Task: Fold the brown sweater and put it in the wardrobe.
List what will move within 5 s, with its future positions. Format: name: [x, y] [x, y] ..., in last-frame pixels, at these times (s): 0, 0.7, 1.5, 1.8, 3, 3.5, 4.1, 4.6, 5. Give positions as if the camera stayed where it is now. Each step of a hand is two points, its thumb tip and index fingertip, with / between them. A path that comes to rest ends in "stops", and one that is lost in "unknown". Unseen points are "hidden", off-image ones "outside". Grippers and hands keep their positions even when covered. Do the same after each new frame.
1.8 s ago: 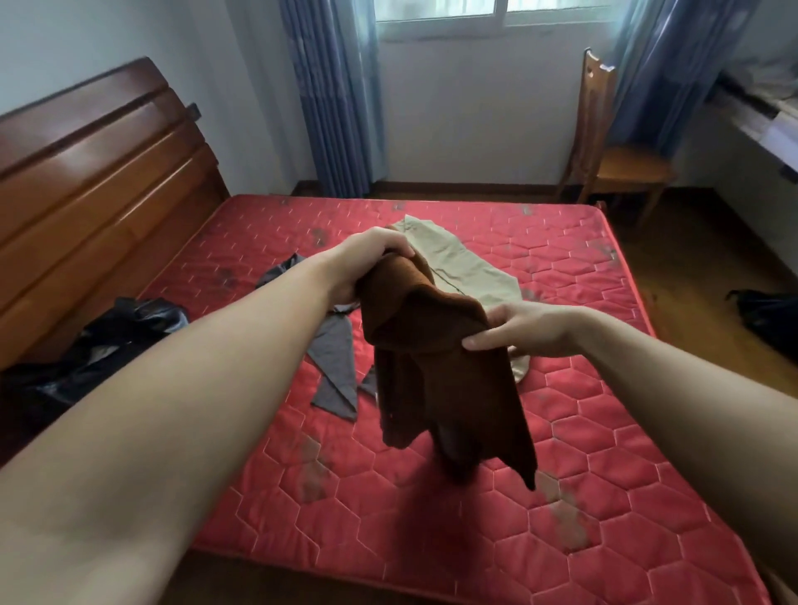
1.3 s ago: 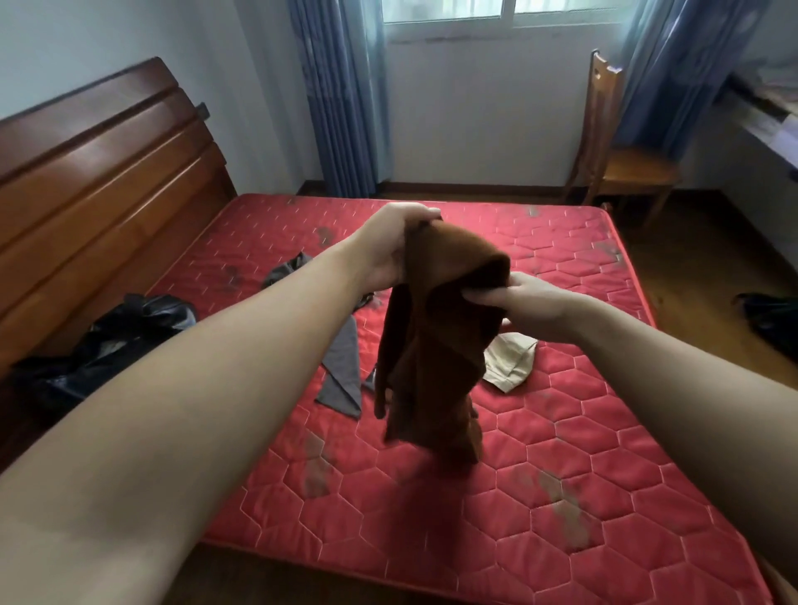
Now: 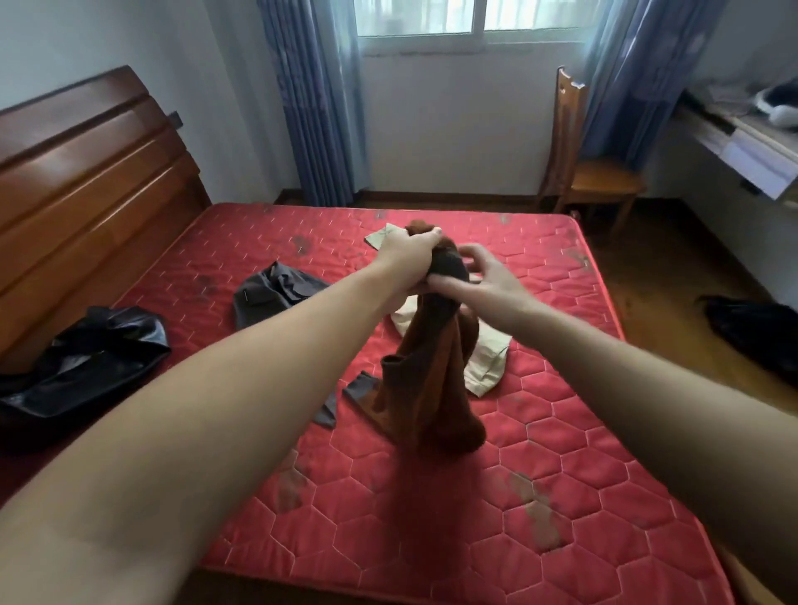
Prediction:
brown sweater with gray trim: [428, 349] [441, 347] [458, 320] [443, 326] [432, 313] [444, 327] [499, 317] [450, 308] [371, 434]
left hand: [440, 230]/[436, 238] [383, 219]/[393, 204] [385, 193]/[377, 214] [376, 195]/[392, 194] [409, 188]/[404, 179] [430, 219]/[432, 212] [524, 198]/[521, 197] [393, 233]/[386, 235] [280, 419]/[270, 423]
right hand: [425, 278]/[439, 249] [543, 295]/[533, 298] [570, 197]/[540, 206] [531, 201]/[511, 193] [482, 180]/[477, 197] [468, 176]/[461, 189] [523, 233]/[538, 211] [441, 331]/[466, 279] [350, 482]/[373, 451]

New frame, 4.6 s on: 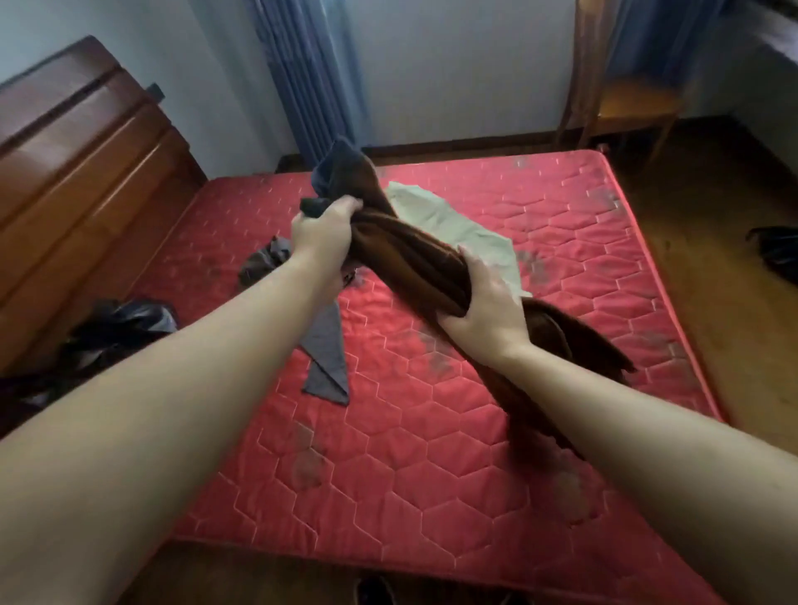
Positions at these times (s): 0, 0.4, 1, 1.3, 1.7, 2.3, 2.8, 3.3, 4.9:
brown sweater with gray trim: [443, 284] [378, 417] [390, 407] [416, 392] [430, 403] [415, 404] [391, 410] [372, 420] [365, 397]
left hand: [363, 198]/[354, 202] [282, 408]/[272, 413] [354, 396]/[347, 399] [397, 408]/[394, 399] [408, 427]/[418, 413] [364, 418]/[366, 407] [318, 401]/[317, 409] [284, 451]/[264, 464] [347, 379]/[342, 365]
right hand: [435, 312]/[462, 246] [360, 468]/[384, 433] [326, 442]/[345, 410] [398, 408]/[390, 400] [473, 401]/[464, 408] [408, 385]/[396, 378] [308, 454]/[305, 425] [368, 399]/[369, 397] [357, 380]/[371, 367]

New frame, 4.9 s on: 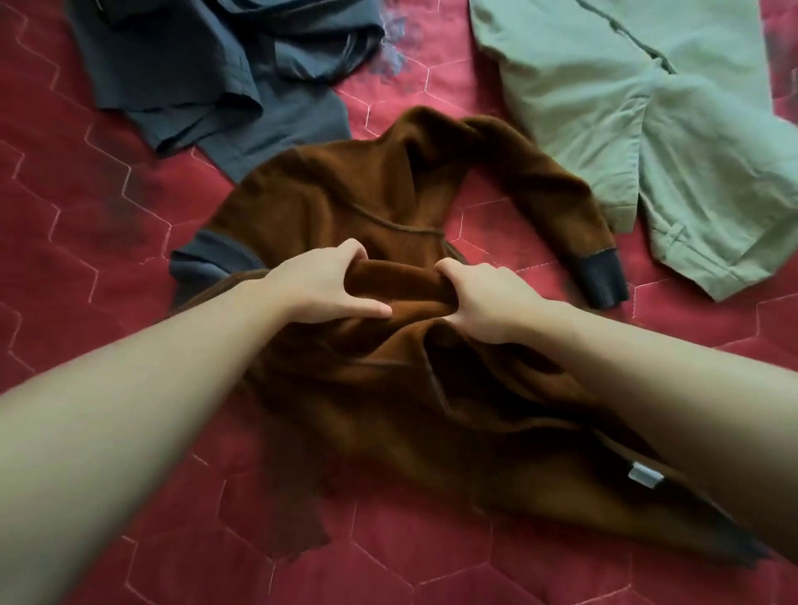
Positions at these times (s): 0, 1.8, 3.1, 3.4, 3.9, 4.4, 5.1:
brown sweater with gray trim: [430, 355] [384, 430] [419, 389] [394, 399] [383, 425] [403, 403] [406, 390]
left hand: [392, 313]/[367, 270] [195, 517]/[162, 473] [352, 211]/[350, 204] [339, 231]/[348, 166] [296, 307]/[291, 287] [327, 268]/[323, 245] [344, 267]/[345, 225]
right hand: [415, 317]/[439, 282] [506, 505]/[540, 485] [581, 130]/[581, 121] [518, 403]/[503, 403] [551, 471]/[570, 453] [556, 229]/[564, 224] [528, 287]/[540, 302]

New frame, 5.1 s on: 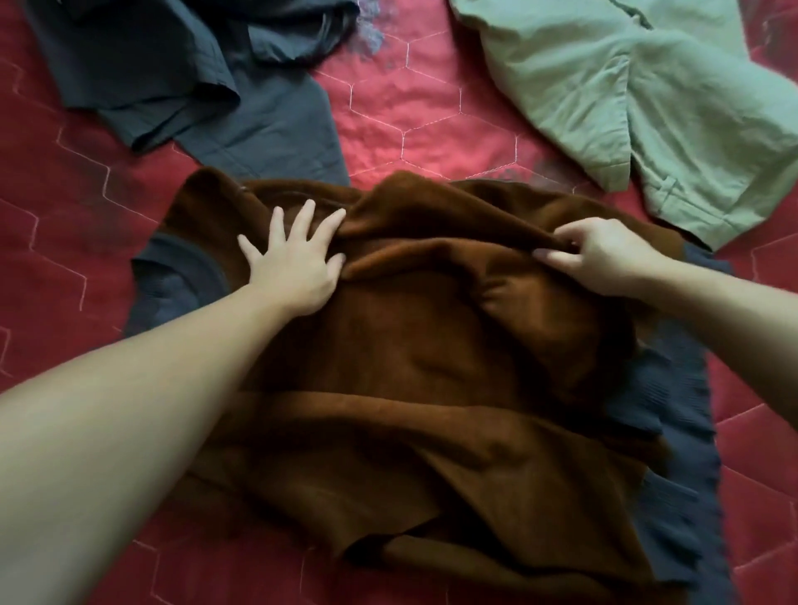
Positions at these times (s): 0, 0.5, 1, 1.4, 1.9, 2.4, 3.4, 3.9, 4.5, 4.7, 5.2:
brown sweater with gray trim: [418, 368] [411, 366] [441, 388] [444, 409] [370, 395] [247, 388] [262, 359] [245, 408] hidden outside [335, 392]
left hand: [343, 250]/[339, 207] [539, 479]/[551, 409] outside/[654, 511] [617, 510]/[629, 486] [490, 488]/[472, 454] [100, 440]/[121, 419] [137, 474]/[140, 453] [109, 518]/[96, 476] unknown
right hand: [531, 252]/[544, 266] [647, 392]/[718, 382] [659, 468]/[661, 468] [676, 414]/[656, 414] [565, 300]/[568, 265] [150, 256]/[172, 211] [336, 438]/[339, 383] [386, 541]/[340, 499] unknown

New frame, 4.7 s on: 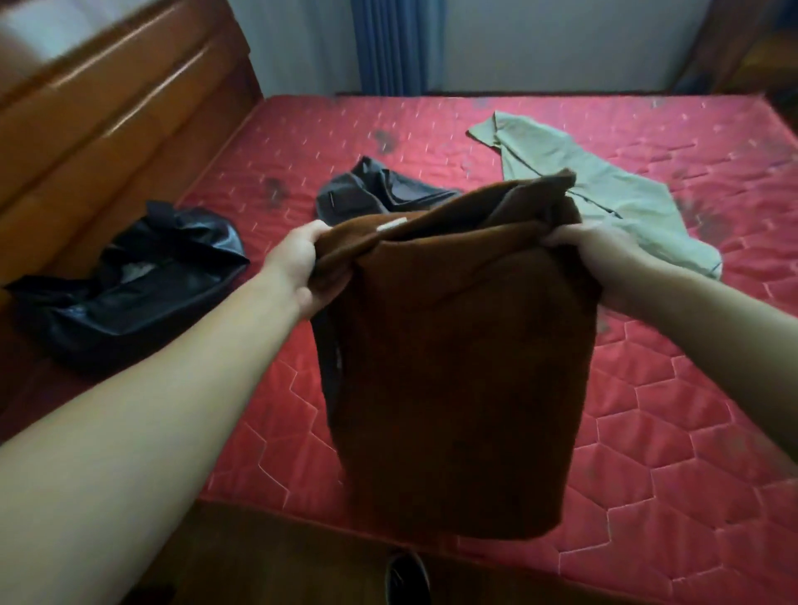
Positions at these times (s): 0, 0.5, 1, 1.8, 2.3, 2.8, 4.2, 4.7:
brown sweater with gray trim: [455, 355] [459, 353] [456, 365] [457, 381] [457, 382] [443, 272] hidden hidden
left hand: [337, 234]/[340, 240] [407, 264]/[406, 262] [404, 338]/[395, 323] [461, 393]/[451, 359] [456, 393]/[444, 359] [452, 344]/[419, 260] unknown
right hand: [535, 244]/[527, 240] [527, 273]/[528, 270] [541, 379]/[531, 355] [480, 400]/[495, 370] [511, 379]/[513, 396] [433, 248]/[441, 256] unknown

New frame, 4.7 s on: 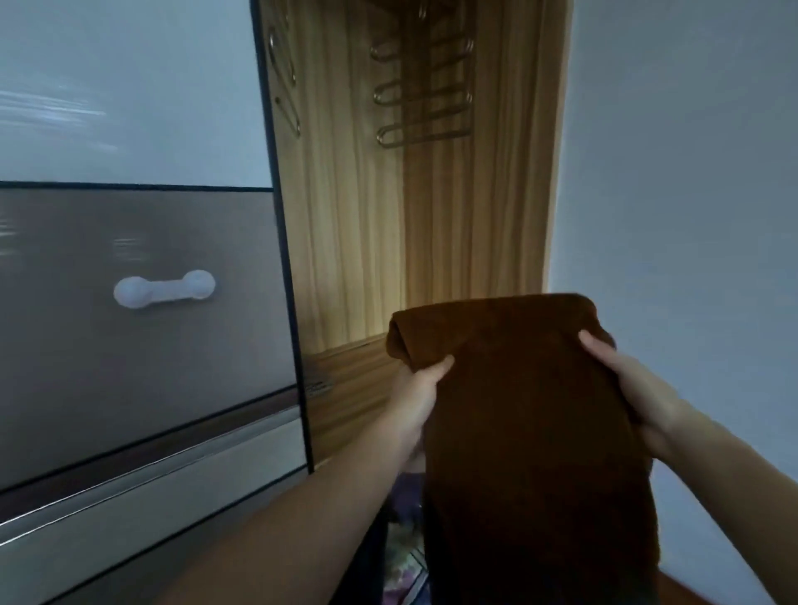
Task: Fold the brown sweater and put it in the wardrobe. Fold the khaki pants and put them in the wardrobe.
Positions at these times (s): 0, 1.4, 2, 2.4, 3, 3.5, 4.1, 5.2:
brown sweater with gray trim: [530, 443] [407, 355] [401, 351] [382, 345] [359, 344] [359, 346] [372, 333] hidden
left hand: [456, 352]/[445, 352] [399, 361]/[388, 353] [402, 366]/[389, 358] [387, 358]/[367, 345] [367, 356]/[354, 344] [364, 360]/[351, 347] [428, 356]/[420, 339] outside
right hand: [570, 338]/[550, 355] [405, 380]/[412, 365] [411, 360]/[416, 355] [390, 354]/[392, 342] [370, 349]/[371, 339] [373, 354]/[375, 343] [468, 343]/[472, 331] unknown

